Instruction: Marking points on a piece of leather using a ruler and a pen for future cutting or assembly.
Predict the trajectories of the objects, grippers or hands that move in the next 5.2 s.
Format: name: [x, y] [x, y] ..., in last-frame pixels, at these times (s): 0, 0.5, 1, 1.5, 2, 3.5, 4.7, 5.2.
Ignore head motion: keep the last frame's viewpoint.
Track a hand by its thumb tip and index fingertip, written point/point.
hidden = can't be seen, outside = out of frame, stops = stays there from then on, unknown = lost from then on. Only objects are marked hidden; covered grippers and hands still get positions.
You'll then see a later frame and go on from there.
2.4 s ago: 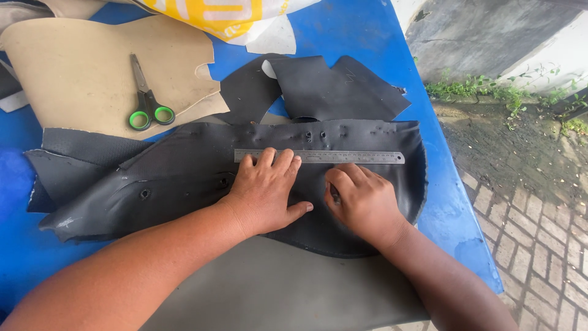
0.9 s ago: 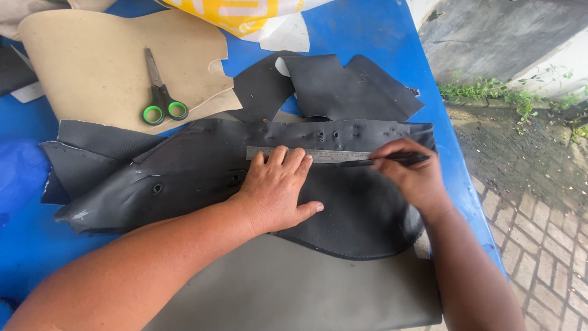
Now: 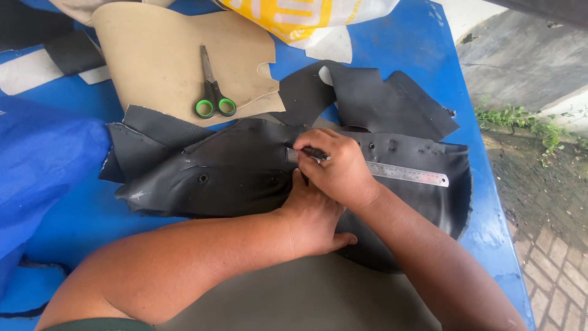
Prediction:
black pen: [311, 152] [320, 168] [444, 180] [507, 189] [370, 136] [495, 194] [485, 196] [424, 154]
left hand: [358, 241]/[336, 192] [356, 241]/[340, 189] [355, 220]/[348, 171] [352, 219]/[345, 172] [356, 226]/[349, 179] [354, 225]/[347, 180] [350, 220]/[346, 175] [351, 221]/[345, 175]
right hand: [301, 154]/[297, 147] [314, 172]/[307, 167] [437, 181]/[441, 173] [496, 188]/[498, 183] [354, 137]/[362, 128] [486, 189]/[488, 187] [478, 193]/[484, 190] [403, 155]/[410, 145]

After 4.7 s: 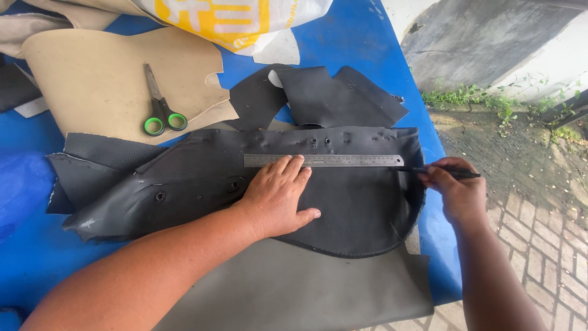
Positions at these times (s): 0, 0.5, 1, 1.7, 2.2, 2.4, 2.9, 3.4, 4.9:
black pen: [435, 171] [370, 140] [278, 134] [419, 147] [440, 162] [438, 171] [383, 162] [264, 153] [453, 156]
right hand: [430, 169]/[435, 166] [352, 144]/[357, 134] [270, 134]/[272, 128] [413, 143]/[419, 139] [433, 160]/[436, 158] [433, 169]/[432, 166] [371, 162]/[376, 154] [254, 155]/[254, 149] [444, 150]/[451, 149]

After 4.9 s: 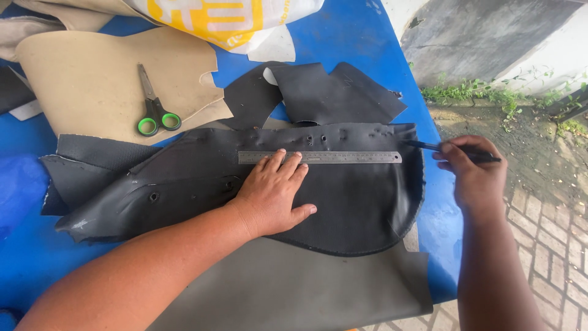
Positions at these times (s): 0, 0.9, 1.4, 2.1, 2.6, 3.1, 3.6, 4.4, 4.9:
black pen: [452, 151] [398, 144] [433, 143] [401, 150] [312, 210] [375, 162] [353, 152] [437, 143] [397, 137]
left hand: [313, 209]/[304, 167] [310, 210]/[302, 173] [314, 213]/[302, 168] [310, 212]/[302, 173] [300, 212]/[301, 172] [311, 213]/[302, 172] stops
right hand: [443, 145]/[450, 143] [388, 140]/[392, 136] [427, 141]/[428, 137] [392, 157]/[395, 151] [314, 194]/[310, 189] [355, 164]/[354, 157] [345, 148]/[348, 145] [438, 141]/[430, 137] [388, 134]/[397, 128]

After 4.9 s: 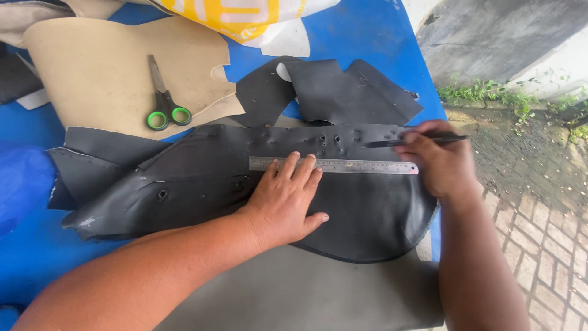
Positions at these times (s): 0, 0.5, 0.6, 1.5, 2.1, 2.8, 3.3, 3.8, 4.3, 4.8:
black pen: [415, 141] [290, 135] [291, 137] [466, 155] [430, 161] [382, 172] [455, 161] [448, 140] [336, 148] [384, 149]
left hand: [325, 217]/[318, 173] [324, 227]/[309, 177] [324, 227]/[310, 176] [326, 224]/[308, 179] [328, 212]/[319, 163] [328, 188]/[315, 155] [328, 218]/[313, 167] [326, 219]/[312, 169] [316, 212]/[303, 174] [316, 210]/[302, 174]
right hand: [407, 137]/[416, 131] [276, 136]/[284, 130] [278, 138]/[284, 132] [455, 150]/[457, 148] [422, 159]/[428, 153] [369, 176]/[373, 168] [451, 160]/[450, 152] [444, 138]/[440, 136] [321, 153]/[331, 142] [369, 151]/[375, 144]

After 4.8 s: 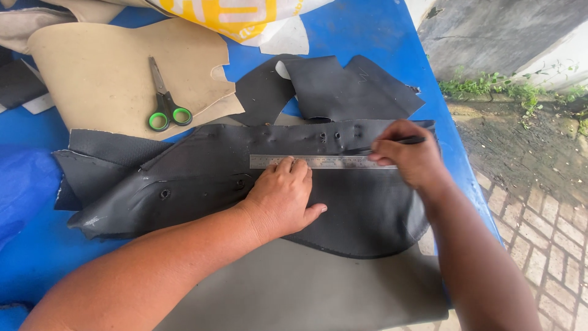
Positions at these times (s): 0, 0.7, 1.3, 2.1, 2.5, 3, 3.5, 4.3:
black pen: [386, 145] [460, 156] [367, 177] [447, 159] [460, 158] [453, 148] [360, 167] [359, 161]
steel ruler: [334, 162] [336, 162] [337, 164] [336, 163] [336, 163] [336, 163] [336, 163] [316, 161]
left hand: [319, 208]/[304, 172] [322, 208]/[303, 176] [318, 206]/[309, 167] [318, 206]/[309, 167] [318, 207]/[309, 167] [320, 208]/[309, 167] [317, 200]/[309, 157] [322, 207]/[313, 169]
right hand: [371, 148]/[376, 141] [449, 161]/[453, 158] [357, 183]/[364, 175] [438, 162]/[435, 156] [446, 160]/[446, 156] [434, 151]/[436, 147] [346, 172]/[357, 164] [345, 165]/[353, 156]

